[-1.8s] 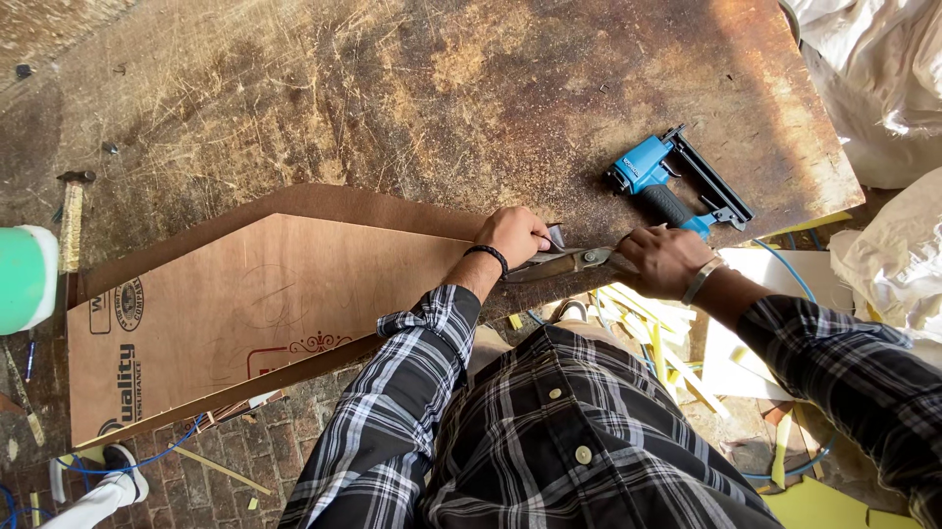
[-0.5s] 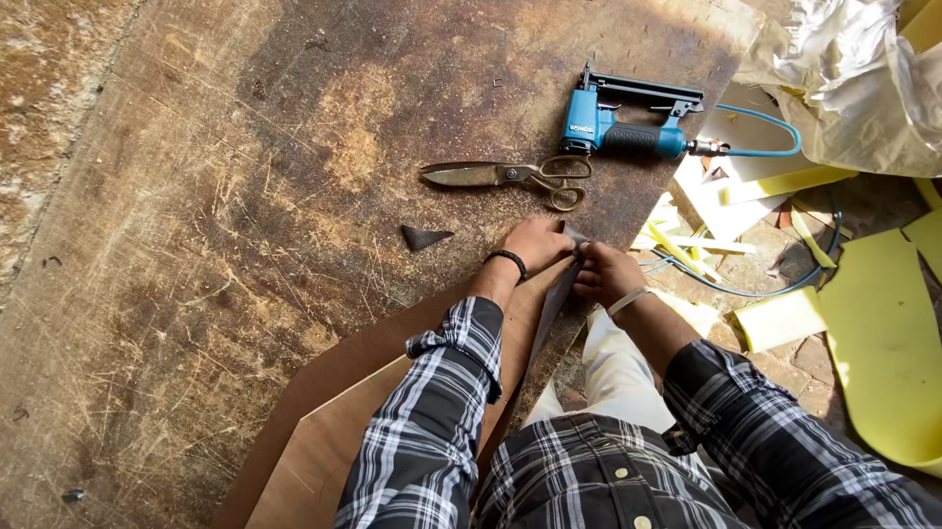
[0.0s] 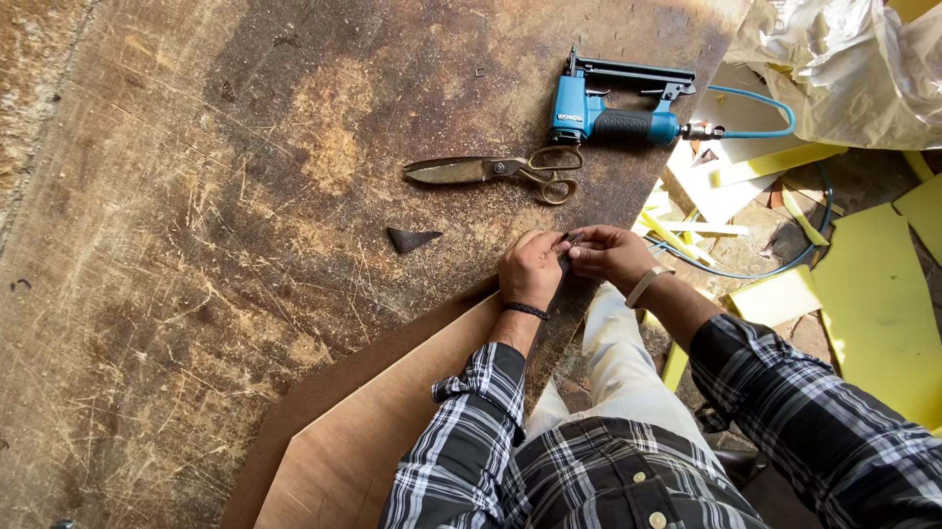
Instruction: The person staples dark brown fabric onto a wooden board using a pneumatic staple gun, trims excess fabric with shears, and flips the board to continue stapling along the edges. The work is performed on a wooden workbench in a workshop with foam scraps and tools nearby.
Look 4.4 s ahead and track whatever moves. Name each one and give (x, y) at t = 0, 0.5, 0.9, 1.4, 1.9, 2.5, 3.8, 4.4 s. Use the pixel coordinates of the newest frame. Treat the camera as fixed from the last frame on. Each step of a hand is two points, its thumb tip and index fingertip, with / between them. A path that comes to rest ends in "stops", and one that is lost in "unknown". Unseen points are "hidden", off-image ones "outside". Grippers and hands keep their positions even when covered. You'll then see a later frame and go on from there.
plywood board with brown fabric: (361, 448) (353, 451) (352, 440) (349, 435) (344, 455) (340, 457) (360, 476) (375, 482)
blue pneumatic staple gun: (615, 106) (615, 106) (612, 99) (660, 213) (623, 262) (623, 261) (642, 85) (642, 85)
large metal shears: (500, 170) (500, 170) (500, 170) (500, 170) (500, 170) (500, 170) (514, 152) (668, 178)
left hand: (555, 242)/(559, 237) (567, 260)/(571, 262) (573, 263)/(570, 272) (572, 260)/(567, 270) (576, 264)/(568, 275) (580, 266)/(572, 274) (574, 238)/(574, 235) (575, 230)/(566, 230)
right hand: (577, 246)/(573, 234) (580, 248)/(577, 230) (621, 147)/(635, 80) (658, 241)/(665, 201) (630, 295)/(641, 292) (631, 296)/(643, 292) (563, 185)/(557, 153) (705, 191)/(704, 166)

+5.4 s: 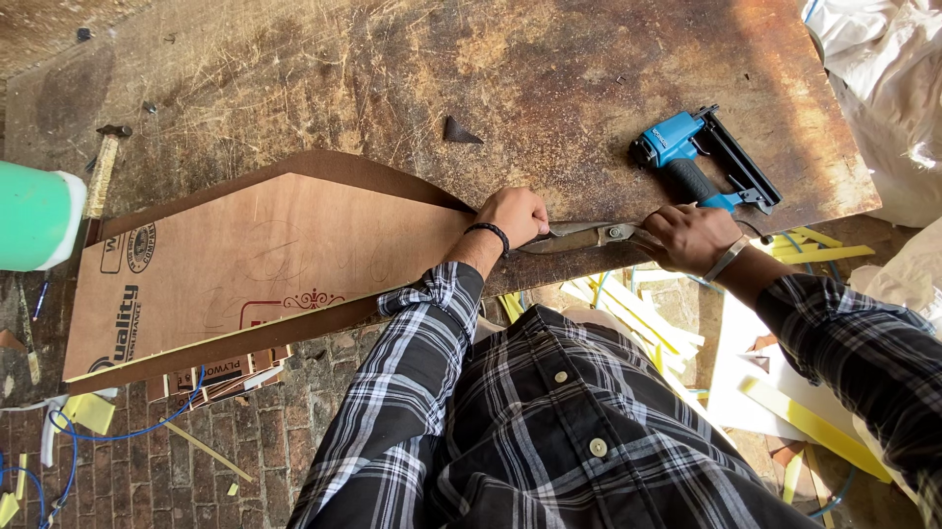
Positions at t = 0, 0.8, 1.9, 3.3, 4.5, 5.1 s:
plywood board with brown fabric: (272, 264) (271, 261) (237, 256) (266, 272) (50, 340) outside
blue pneumatic staple gun: (702, 162) (702, 162) (702, 162) (395, 234) (133, 297) (133, 297)
large metal shears: (611, 234) (584, 239) (534, 167) (472, 173) hidden hidden
left hand: (543, 228)/(542, 224) (546, 225)/(544, 224) (393, 214)/(396, 211) (297, 344)/(299, 338) (163, 385)/(163, 385) (148, 391)/(161, 396)
right hand: (643, 248)/(656, 226) (605, 259)/(621, 239) (548, 210)/(579, 208) (405, 262)/(411, 227) (126, 399)/(110, 382) (138, 379)/(123, 377)

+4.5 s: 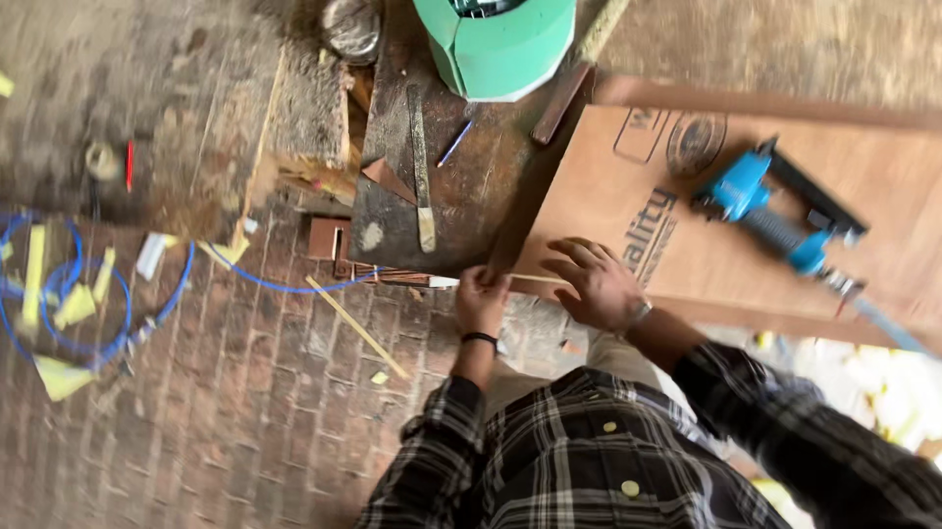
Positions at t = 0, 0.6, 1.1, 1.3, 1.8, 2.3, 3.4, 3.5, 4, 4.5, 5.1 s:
plywood board with brown fabric: (802, 220) (776, 191) (794, 198) (816, 215) (849, 220) (875, 217) (855, 208) (844, 209) (846, 226) (932, 217) outside
blue pneumatic staple gun: (776, 207) (776, 207) (776, 207) (776, 207) (776, 207) (776, 207) (584, 320) (576, 313) (613, 325) (746, 265) (834, 243)
left hand: (507, 276)/(495, 274) (521, 282)/(516, 292) (530, 282)/(524, 298) (548, 275)/(540, 283) (549, 250)/(555, 273) (566, 262)/(580, 231) (586, 266)/(591, 246) (584, 267)/(591, 246) (603, 208)/(594, 192) (616, 218)/(596, 195) (617, 183)/(610, 184)
right hand: (564, 293)/(549, 263) (552, 269)/(531, 257) (550, 259)/(543, 229) (551, 253)/(547, 242) (570, 253)/(576, 242) (584, 257)/(590, 243) (566, 345)/(583, 340) (554, 340)/(570, 337) (587, 335)/(604, 344) (718, 287)/(769, 254) (675, 183)/(688, 189)

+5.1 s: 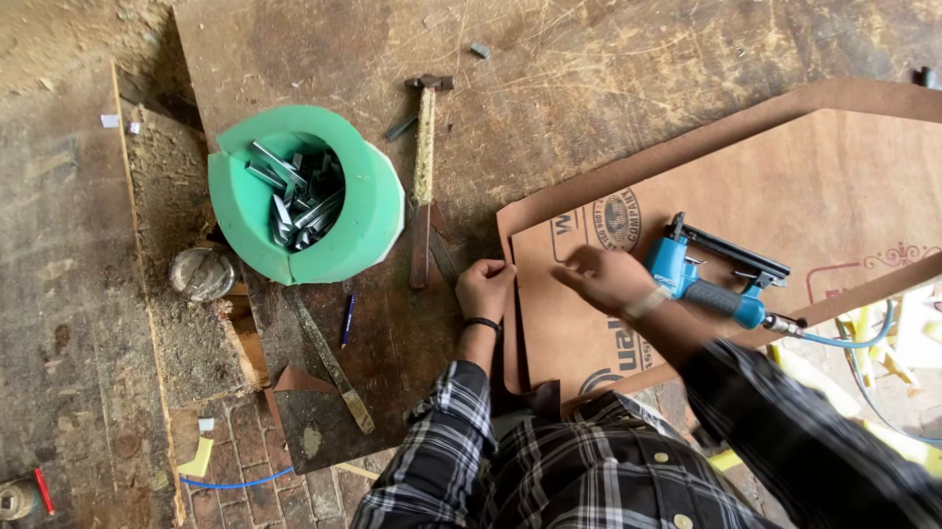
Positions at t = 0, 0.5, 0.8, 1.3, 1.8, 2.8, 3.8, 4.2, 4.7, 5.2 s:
plywood board with brown fabric: (780, 228) (724, 189) (736, 186) (744, 195) (744, 213) (760, 213) (723, 193) (755, 214) (755, 210) (750, 207)
blue pneumatic staple gun: (711, 276) (711, 276) (711, 276) (693, 258) (592, 242) (605, 274) (597, 292) (624, 267) (621, 271) (561, 240)
left hand: (511, 268)/(505, 270) (503, 218)/(529, 214) (515, 242)/(547, 242) (540, 246)/(528, 223) (545, 244)/(532, 220) (533, 229)/(544, 232) (531, 248)/(546, 247) (546, 245)/(548, 244) (548, 242)/(549, 236) (548, 244)/(547, 229)
right hand: (561, 274)/(575, 265) (518, 230)/(545, 252) (517, 236)/(542, 253) (653, 267)/(673, 241) (602, 273)/(616, 263) (618, 280)/(611, 245) (542, 246)/(535, 246) (569, 313)/(572, 290) (623, 311)/(631, 251) (562, 262)/(573, 264)

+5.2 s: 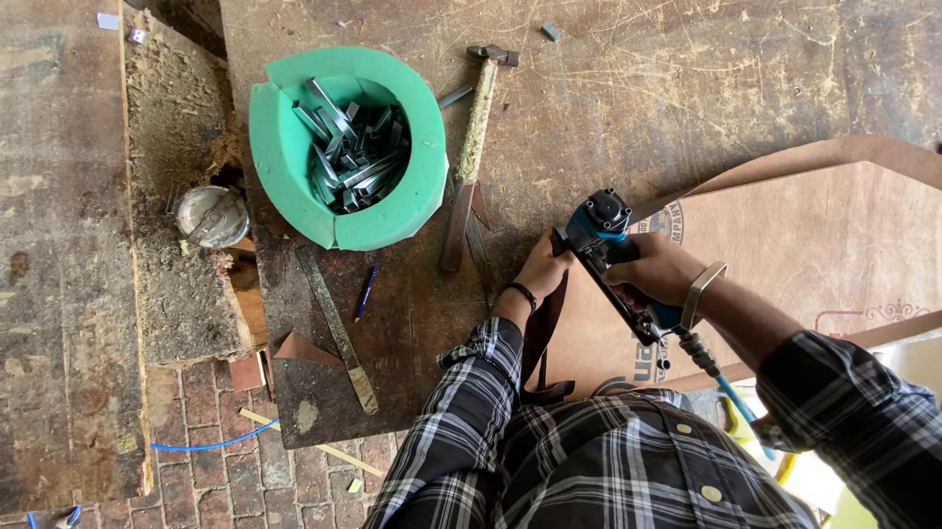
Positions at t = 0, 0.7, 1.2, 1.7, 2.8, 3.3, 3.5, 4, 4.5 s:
plywood board with brown fabric: (795, 257) (792, 261) (798, 281) (766, 290) (789, 275) (790, 278) (799, 278) (768, 259) (771, 265)
blue pneumatic staple gun: (618, 257) (622, 252) (707, 283) (719, 299) (719, 299) (687, 244) (696, 297) (584, 391) (621, 292)
left hand: (573, 252)/(572, 236) (579, 261)/(573, 230) (470, 332)/(468, 314) (520, 367)/(519, 362) (526, 366)/(540, 369) (527, 361)/(537, 359) (528, 361)/(534, 357) (529, 353)/(542, 353) (545, 366)/(546, 364)
right hand: (606, 278)/(615, 281) (607, 273)/(617, 276) (680, 315)/(688, 279) (516, 374)/(504, 372) (592, 350)/(603, 335) (695, 278)/(711, 224) (676, 311)/(680, 271) (605, 392)/(603, 364) (637, 317)/(626, 272)

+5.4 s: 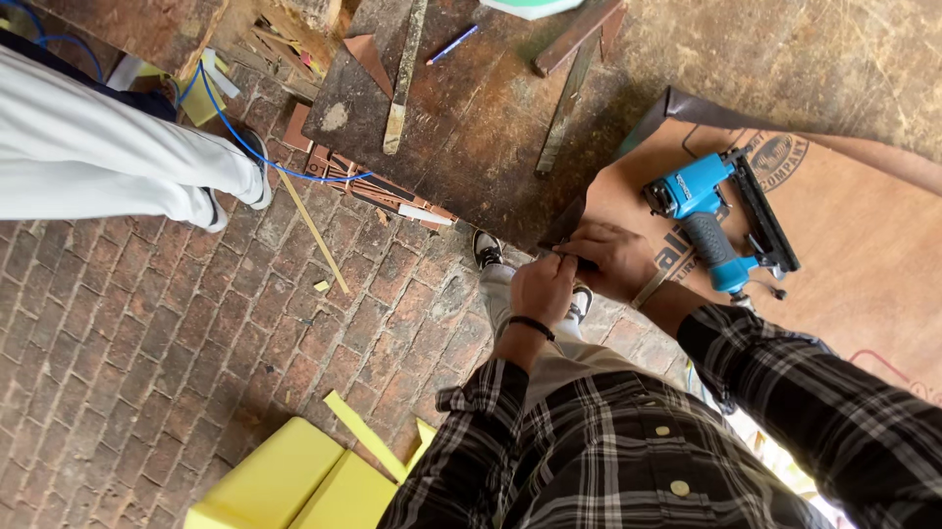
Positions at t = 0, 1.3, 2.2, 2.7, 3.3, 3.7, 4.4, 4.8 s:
plywood board with brown fabric: (839, 264) (791, 351) (815, 353) (861, 334) (896, 335) (865, 318) (886, 327) (854, 342)
blue pneumatic staple gun: (718, 217) (582, 320) (609, 337) (781, 285) (768, 299) (768, 299) (762, 258) (682, 175)
left hand: (573, 262)/(566, 288) (544, 273)/(539, 247) (558, 252)/(556, 235) (570, 215)/(583, 210) (571, 219)/(600, 245) (605, 227)/(627, 219) (623, 222)/(633, 189) (625, 232)/(636, 188)
right hand: (572, 269)/(563, 252) (561, 338)/(578, 338) (574, 348)/(618, 338) (725, 311)/(767, 267) (602, 203)/(602, 249) (611, 230)/(606, 260) (723, 274)/(753, 270) (671, 201)/(690, 217)

